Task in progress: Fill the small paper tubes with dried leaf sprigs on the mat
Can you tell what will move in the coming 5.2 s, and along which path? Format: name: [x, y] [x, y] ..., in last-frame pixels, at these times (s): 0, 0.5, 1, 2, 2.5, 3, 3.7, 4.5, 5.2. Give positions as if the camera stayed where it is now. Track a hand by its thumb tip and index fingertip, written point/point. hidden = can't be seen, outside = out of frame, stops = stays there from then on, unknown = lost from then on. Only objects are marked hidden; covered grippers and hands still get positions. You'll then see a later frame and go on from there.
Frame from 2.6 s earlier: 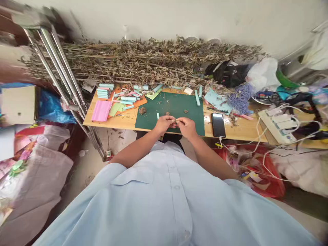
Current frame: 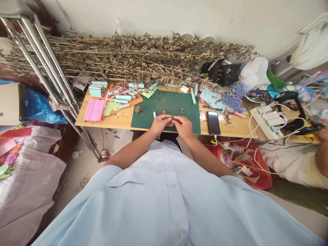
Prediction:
small wad of dried leaf sprigs: [172, 120] [171, 120] [172, 120] [172, 123] [171, 123] [171, 124] [171, 122] [171, 121] [151, 122]
left hand: [174, 118]/[172, 117] [174, 119]/[172, 119] [175, 119]/[173, 118] [174, 123]/[173, 122] [175, 121]/[172, 122] [175, 122]/[173, 122] [175, 120]/[171, 120] [173, 121]/[172, 117] [152, 118]/[152, 118]
right hand: [174, 120]/[172, 118] [174, 121]/[172, 120] [174, 121]/[173, 119] [175, 124]/[174, 124] [187, 116]/[185, 117] [186, 114]/[184, 115] [174, 122]/[173, 121] [174, 121]/[172, 122] [171, 112]/[168, 109]

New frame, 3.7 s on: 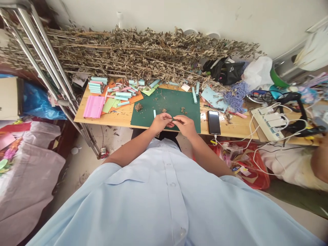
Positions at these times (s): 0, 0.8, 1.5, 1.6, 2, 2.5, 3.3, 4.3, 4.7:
small wad of dried leaf sprigs: [171, 120] [171, 120] [151, 120] [152, 120] [161, 120] [173, 119] [173, 121] stops
small tuft of dried leaves: [164, 111] [164, 111] [164, 111] [164, 110] [168, 111] [175, 118] hidden hidden hidden
left hand: [175, 119]/[171, 119] [173, 120]/[172, 116] [152, 116]/[152, 116] [154, 117]/[154, 116] [164, 116]/[162, 112] [177, 119]/[175, 115] [176, 119]/[174, 119] stops
right hand: [174, 121]/[173, 119] [174, 120]/[172, 121] [171, 110]/[169, 107] [166, 113]/[164, 109] [169, 112]/[168, 108] [176, 120]/[177, 113] [176, 120]/[173, 121] [184, 113]/[183, 114] [183, 116]/[179, 114]

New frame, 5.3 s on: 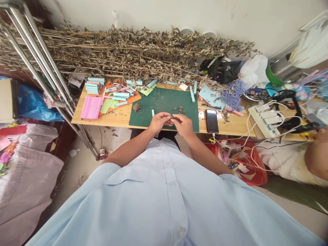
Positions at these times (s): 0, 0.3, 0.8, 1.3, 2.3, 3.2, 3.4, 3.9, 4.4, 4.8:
right hand: [172, 119]/[171, 116] [173, 119]/[170, 120] [173, 120]/[172, 119] [183, 116]/[183, 115] [187, 116]/[184, 115] [174, 120]/[172, 121] [174, 121]/[173, 122] [173, 120]/[174, 120] [178, 114]/[175, 114] [179, 114]/[176, 112]

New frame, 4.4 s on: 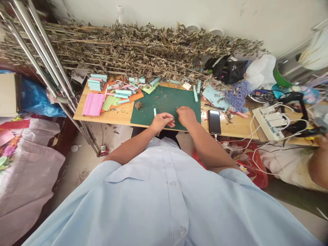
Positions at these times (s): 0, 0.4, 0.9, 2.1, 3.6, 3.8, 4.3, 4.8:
small wad of dried leaf sprigs: [172, 121] [172, 120] [172, 119] [173, 120] [172, 119] [172, 111] hidden hidden
left hand: [175, 119]/[173, 118] [175, 118]/[172, 118] [174, 117]/[171, 116] [176, 119]/[174, 119] [174, 119]/[174, 118] [171, 114]/[174, 113] [174, 111]/[173, 109] [172, 111]/[173, 113]
right hand: [180, 114]/[177, 114] [182, 114]/[178, 111] [173, 120]/[172, 116] [176, 120]/[173, 120] [183, 118]/[181, 116] stops

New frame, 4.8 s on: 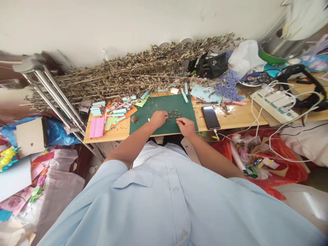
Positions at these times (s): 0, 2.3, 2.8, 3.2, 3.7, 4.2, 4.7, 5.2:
large clump of dried leaves: [134, 120] [134, 120] [134, 120] [134, 119] [154, 118] [163, 123] [162, 123] [156, 115]
left hand: [166, 117]/[168, 119] [148, 131]/[150, 132] [144, 127]/[145, 128] [136, 121]/[134, 118] [158, 120]/[157, 116] [165, 126]/[167, 122] [165, 126]/[166, 123] [159, 117]/[159, 115]

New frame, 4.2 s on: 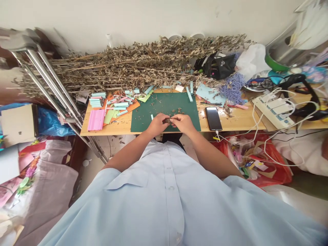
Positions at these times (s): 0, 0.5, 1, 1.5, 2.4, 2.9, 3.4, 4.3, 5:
large clump of dried leaves: [167, 120] [166, 121] [160, 111] [161, 101] [160, 105] stops
pinch of dried leaf sprigs: hidden hidden [178, 119] [179, 121] [173, 124] stops
left hand: [168, 123]/[171, 119] [168, 123]/[169, 120] [162, 114]/[162, 112] [161, 108]/[164, 103] [172, 124]/[174, 122] [171, 125]/[174, 121] [172, 126]/[174, 119] [172, 124]/[172, 120] [174, 123]/[172, 122]
right hand: [168, 120]/[170, 120] [170, 119]/[171, 119] [178, 117]/[179, 116] [179, 120]/[181, 119] [172, 122]/[173, 121] [171, 124]/[174, 123] [173, 125]/[171, 123] stops

